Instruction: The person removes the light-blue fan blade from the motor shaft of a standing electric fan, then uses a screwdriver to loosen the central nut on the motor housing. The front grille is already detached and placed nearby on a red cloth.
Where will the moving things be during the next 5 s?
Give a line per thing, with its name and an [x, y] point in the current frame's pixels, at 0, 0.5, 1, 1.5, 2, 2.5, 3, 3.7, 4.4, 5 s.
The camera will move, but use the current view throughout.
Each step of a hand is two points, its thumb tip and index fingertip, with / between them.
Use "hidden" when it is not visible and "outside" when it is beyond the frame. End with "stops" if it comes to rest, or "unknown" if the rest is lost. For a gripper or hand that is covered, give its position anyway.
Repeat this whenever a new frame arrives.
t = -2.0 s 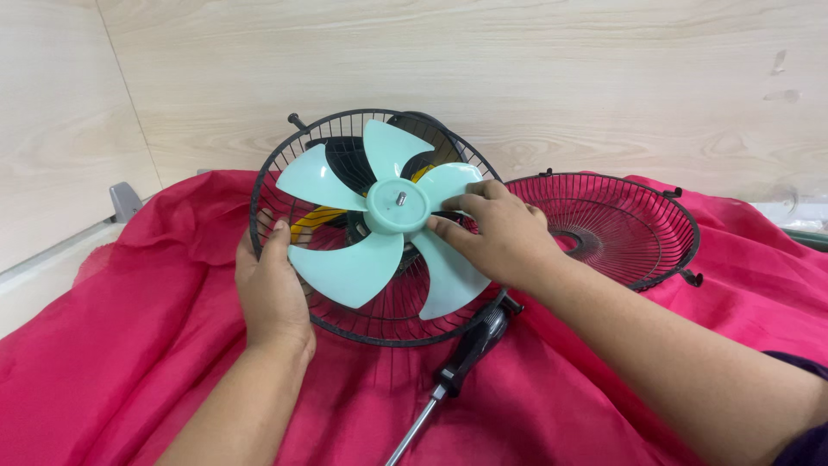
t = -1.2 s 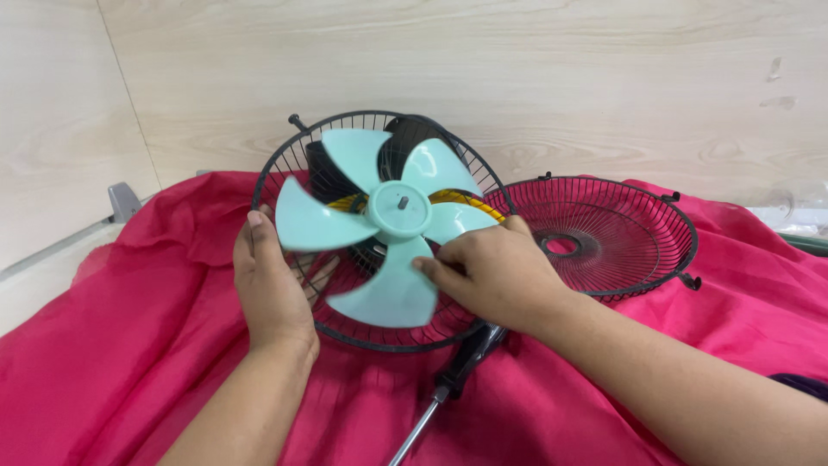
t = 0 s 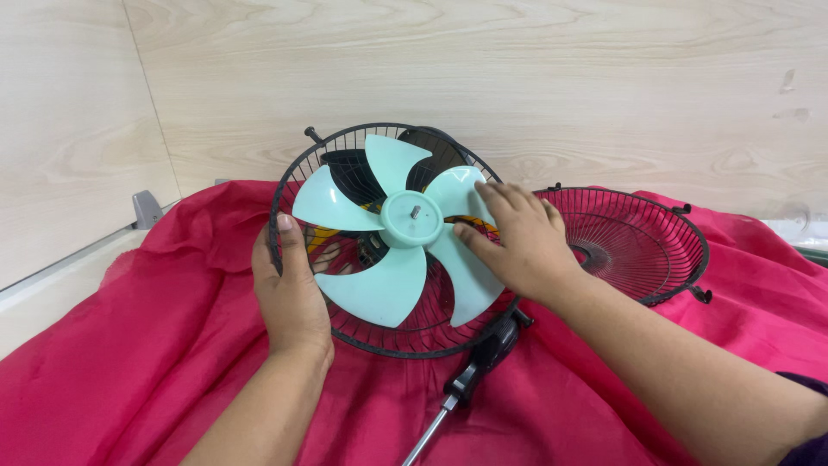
light-blue fan blade: [411, 219] [413, 219] [410, 217] [414, 217] [420, 219] [419, 217] [415, 212] [424, 220] [429, 218] [433, 217]
black rear fan grille with motor: [397, 242] [400, 242] [397, 240] [400, 241] [406, 241] [402, 239] [399, 238] [407, 242] [413, 239] [424, 233]
left hand: [281, 218]/[288, 217] [285, 217]/[289, 217] [280, 214]/[288, 216] [285, 217]/[291, 214] [295, 222]/[294, 221] [298, 224]/[289, 221] [290, 226]/[288, 221] [280, 232]/[298, 217] [287, 242]/[297, 222] [358, 277]/[315, 202]
right hand: [453, 225]/[477, 177] [459, 237]/[473, 212] [437, 268]/[456, 255] [460, 232]/[481, 201] [453, 230]/[431, 257] [475, 209]/[420, 242] [473, 241]/[432, 241] [459, 214]/[416, 236] [458, 205]/[411, 226] [456, 207]/[416, 229]

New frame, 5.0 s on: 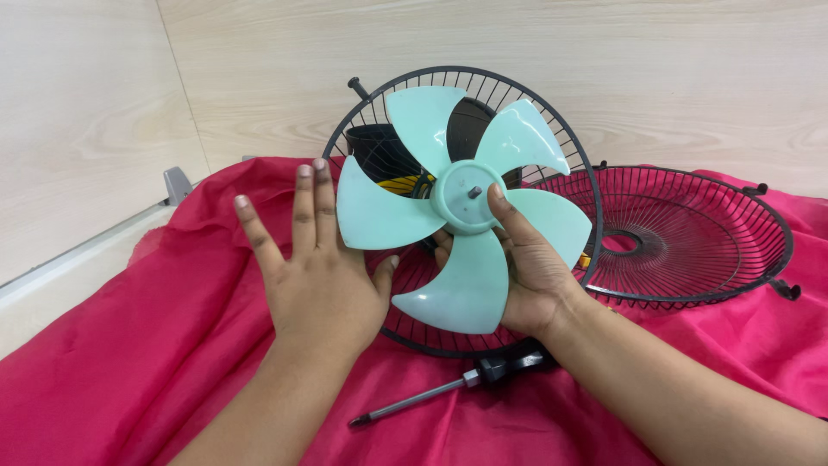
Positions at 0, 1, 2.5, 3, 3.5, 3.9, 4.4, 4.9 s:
light-blue fan blade: [470, 197] [452, 192] [570, 135] [568, 185] [541, 197] [530, 201] [536, 214] [515, 208]
black rear fan grille with motor: [459, 214] [445, 214] [374, 217] [394, 204] [395, 201] stops
left hand: [388, 260]/[344, 179] [440, 254]/[425, 184] [406, 234]/[385, 185] [407, 236]/[380, 181] [410, 235]/[379, 175] [406, 238]/[366, 175] [410, 221]/[364, 174] [413, 238]/[390, 189]
right hand: [497, 185]/[450, 210] [497, 182]/[445, 207] [496, 103]/[431, 126] [521, 171]/[494, 184] [508, 182]/[486, 196] [497, 189]/[479, 199] [496, 196]/[473, 203] [496, 215]/[459, 207]

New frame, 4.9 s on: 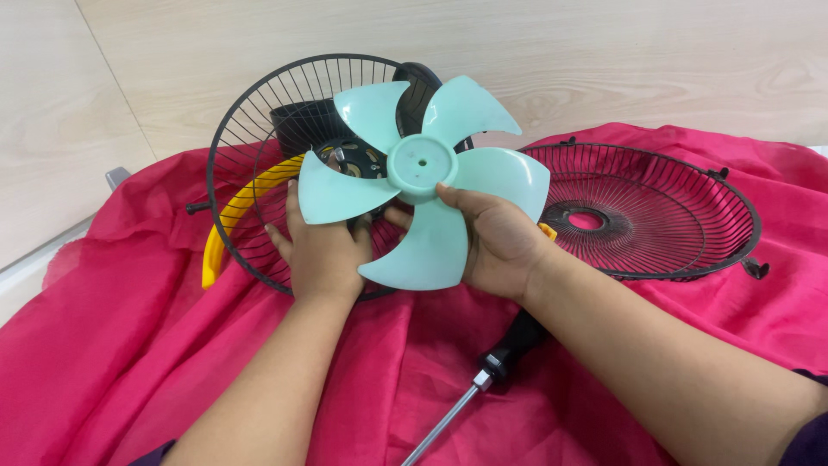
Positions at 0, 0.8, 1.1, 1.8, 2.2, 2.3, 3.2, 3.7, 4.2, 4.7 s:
light-blue fan blade: [422, 166] [595, 121] [586, 169] [554, 180] [572, 192] stops
black rear fan grille with motor: [345, 179] [343, 173] [342, 174] [340, 172] [345, 173] [339, 170] [335, 197] [325, 199] [337, 204] [342, 207]
black-handled screwdriver: [490, 370] [490, 370] [490, 370] [490, 370] [490, 370] [490, 370] [490, 370] [433, 232] [406, 101] [412, 61]
left hand: [367, 219]/[336, 170] [362, 215]/[324, 150] [359, 212]/[325, 151] [338, 164]/[334, 156] [338, 154]/[332, 144] [333, 147]/[329, 138] [329, 169]/[334, 163] [301, 205]/[309, 180] [297, 206]/[316, 186] [316, 205]/[315, 187]
right hand: [444, 186]/[407, 182] [567, 139]/[552, 136] [547, 169]/[532, 178] [539, 137]/[523, 154] [453, 184]/[448, 166] [452, 182]/[446, 160] [552, 345]/[478, 317] [484, 243]/[456, 228] [488, 120]/[467, 95] outside

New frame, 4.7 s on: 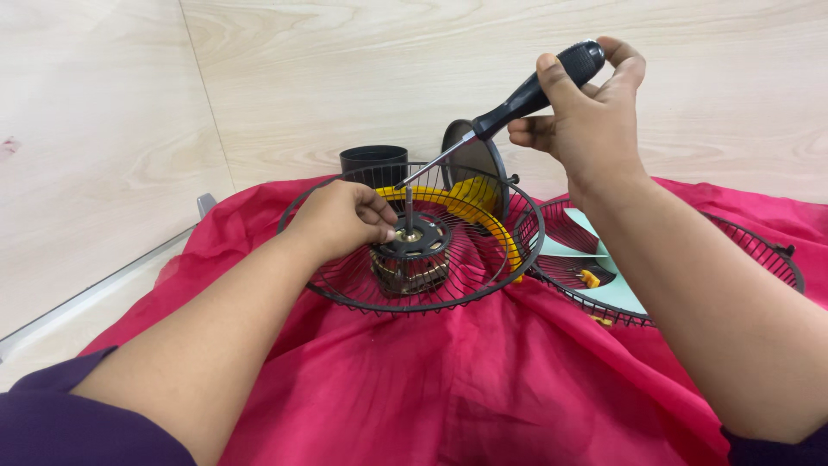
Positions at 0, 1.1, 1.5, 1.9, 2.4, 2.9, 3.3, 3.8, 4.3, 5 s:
black rear fan grille with motor: [410, 241] [411, 239] [411, 242] [409, 238] [410, 238] [416, 239] [423, 241] stops
black-handled screwdriver: [485, 127] [409, 133] [393, 127] [391, 122] [384, 125] [389, 124] [399, 128] [413, 136] [403, 134] [403, 131]
left hand: [389, 237]/[390, 223] [382, 245]/[386, 223] [388, 244]/[385, 223] [386, 245]/[382, 222] [387, 249]/[385, 224] [392, 248]/[395, 226] [402, 251]/[403, 231] stops
right hand: [546, 62]/[598, 45] [408, 58]/outside [376, 48]/outside [377, 41]/outside [366, 44]/outside [374, 41]/outside [385, 46]/outside [400, 58]/outside [391, 55]/outside [394, 49]/outside

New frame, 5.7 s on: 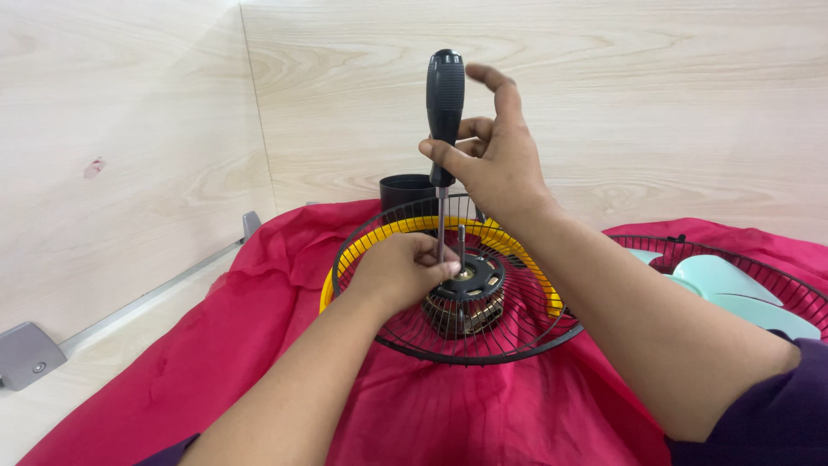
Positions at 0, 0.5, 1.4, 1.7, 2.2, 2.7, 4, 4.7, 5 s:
black-handled screwdriver: [442, 170] [452, 171] [454, 171] [434, 173] [439, 170] [445, 169] [437, 172] [437, 169] [414, 171]
left hand: [452, 266]/[447, 264] [452, 230]/[457, 225] [450, 243]/[442, 237] [448, 240]/[447, 245] [452, 243]/[438, 238] [455, 246]/[435, 243] [445, 287]/[444, 267] [439, 283]/[434, 275] [444, 280]/[441, 273]
right hand: [426, 150]/[475, 70] [435, 183]/[446, 162] [443, 184]/[445, 161] [442, 177]/[436, 155] [442, 173]/[440, 152] [436, 181]/[441, 158] [435, 170]/[444, 125] [410, 174]/[432, 142] [406, 178]/[425, 129]

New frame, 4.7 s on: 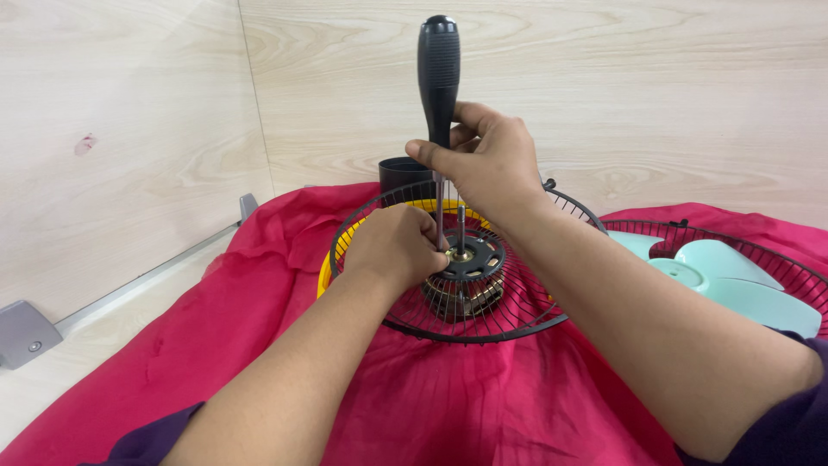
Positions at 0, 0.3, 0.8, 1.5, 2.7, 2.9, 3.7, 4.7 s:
black-handled screwdriver: [440, 145] [416, 147] [455, 147] [428, 150] [437, 145] stops
right hand: [412, 149]/[435, 117] [408, 154]/[428, 103] [454, 123]/[442, 121] [422, 143]/[435, 103] [420, 149]/[435, 109] stops

